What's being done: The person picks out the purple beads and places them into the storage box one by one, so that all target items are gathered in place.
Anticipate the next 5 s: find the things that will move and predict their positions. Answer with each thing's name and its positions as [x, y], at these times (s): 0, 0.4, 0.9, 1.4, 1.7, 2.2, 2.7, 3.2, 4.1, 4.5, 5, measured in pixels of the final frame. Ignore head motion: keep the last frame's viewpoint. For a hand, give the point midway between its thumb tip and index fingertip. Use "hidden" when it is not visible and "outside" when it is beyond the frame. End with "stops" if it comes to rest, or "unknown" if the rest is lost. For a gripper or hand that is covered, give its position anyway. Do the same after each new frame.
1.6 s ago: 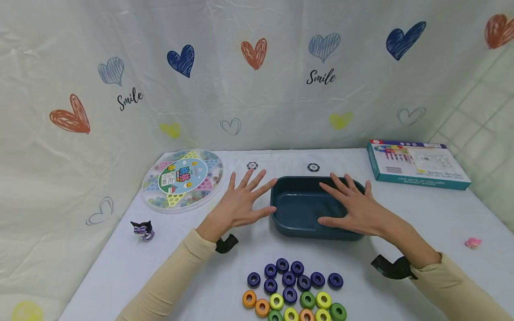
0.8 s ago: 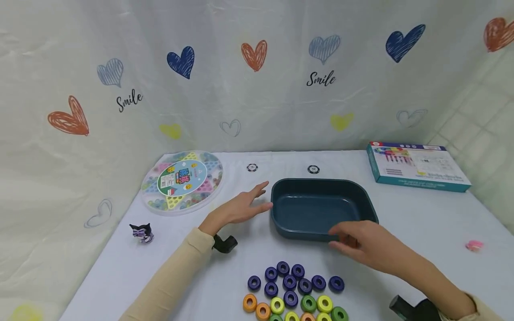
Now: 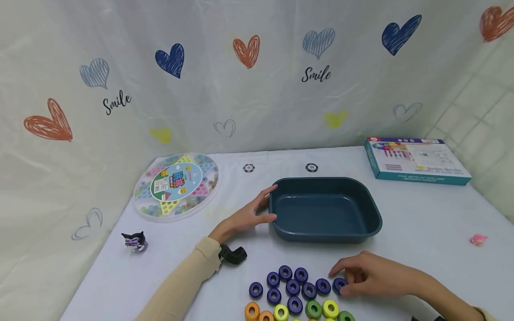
purple ring bead: [340, 286] [351, 273] [333, 207] [302, 199] [292, 199] [283, 196] stops
purple ring bead: [323, 286] [323, 286] [323, 286] [323, 286] [323, 286] [323, 286] [323, 286] [323, 286] [335, 277] [337, 279] [337, 265]
right hand: [345, 287] [357, 275] [339, 211] [307, 203] [298, 202] [290, 198] [298, 196] [312, 268] [337, 282] [342, 284] [342, 269]

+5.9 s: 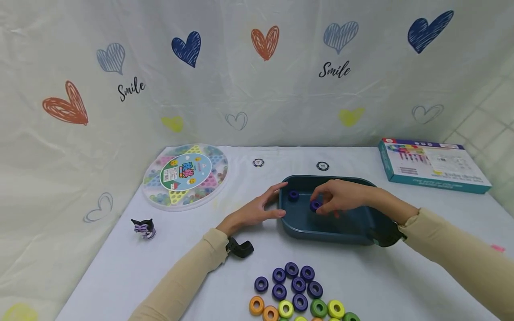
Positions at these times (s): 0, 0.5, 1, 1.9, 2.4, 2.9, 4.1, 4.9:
purple ring bead: [316, 205] [301, 204] [296, 205] [292, 202] stops
purple ring bead: [308, 273] [308, 273] [308, 273] [308, 273] [308, 273] [307, 272] [337, 278] [345, 263]
right hand: [321, 209] [307, 207] [307, 205] [305, 202] [308, 223] [311, 277] [344, 282] [353, 266]

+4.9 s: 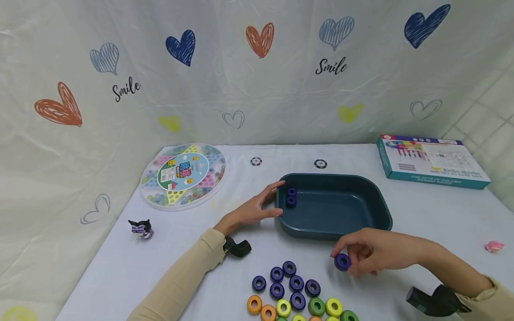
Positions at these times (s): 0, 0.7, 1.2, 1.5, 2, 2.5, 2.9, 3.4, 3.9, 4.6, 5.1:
purple ring bead: [342, 261] [320, 210] [304, 205] [303, 209] [299, 211] [291, 210] stops
purple ring bead: [312, 288] [312, 288] [312, 288] [312, 288] [312, 288] [312, 288] [312, 288] [312, 288] [312, 288] [311, 287] [320, 273]
right hand: [350, 265] [324, 213] [309, 209] [310, 211] [311, 210] [304, 210] [300, 209] [303, 210] [309, 258] [315, 289] [325, 277]

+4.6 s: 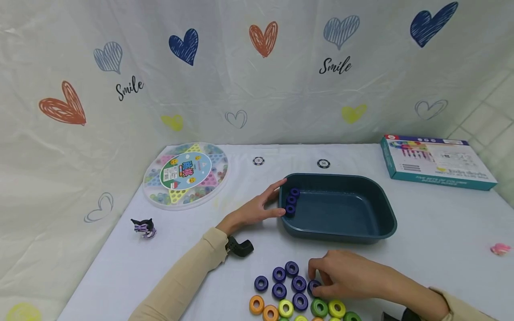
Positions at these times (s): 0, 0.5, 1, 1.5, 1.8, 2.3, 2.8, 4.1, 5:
purple ring bead: [314, 288] [323, 274] [324, 276] [325, 248] [321, 223] [310, 208] [301, 216] [292, 220] [292, 220]
right hand: [319, 291] [328, 279] [333, 279] [333, 250] [328, 226] [316, 211] [308, 217] [307, 220] [310, 289]

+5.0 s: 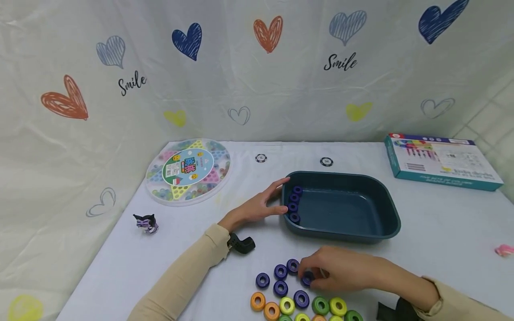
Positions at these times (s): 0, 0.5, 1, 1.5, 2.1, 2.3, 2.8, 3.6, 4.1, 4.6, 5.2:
purple ring bead: [308, 279] [330, 276] [345, 279] [350, 283] [349, 253] [343, 235] [326, 200] [311, 196] [306, 193] [307, 192] hidden
right hand: [312, 288] [335, 282] [352, 283] [359, 287] [357, 256] [351, 238] [332, 202] [320, 196] [318, 195] [319, 194] [312, 213]

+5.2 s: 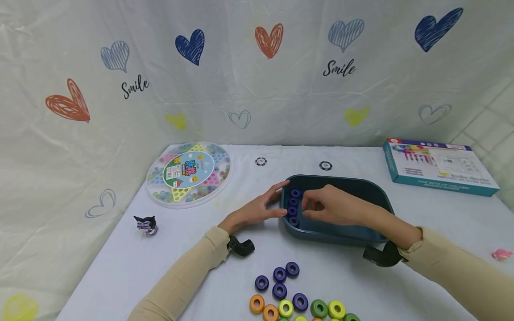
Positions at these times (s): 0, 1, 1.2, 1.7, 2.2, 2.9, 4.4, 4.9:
purple ring bead: [292, 269] [294, 271] [301, 273] [320, 274] [331, 262] [325, 214] [305, 204] [304, 203]
right hand: [311, 215] [298, 277] [305, 279] [325, 278] [338, 265] [331, 217] [313, 204] [314, 199]

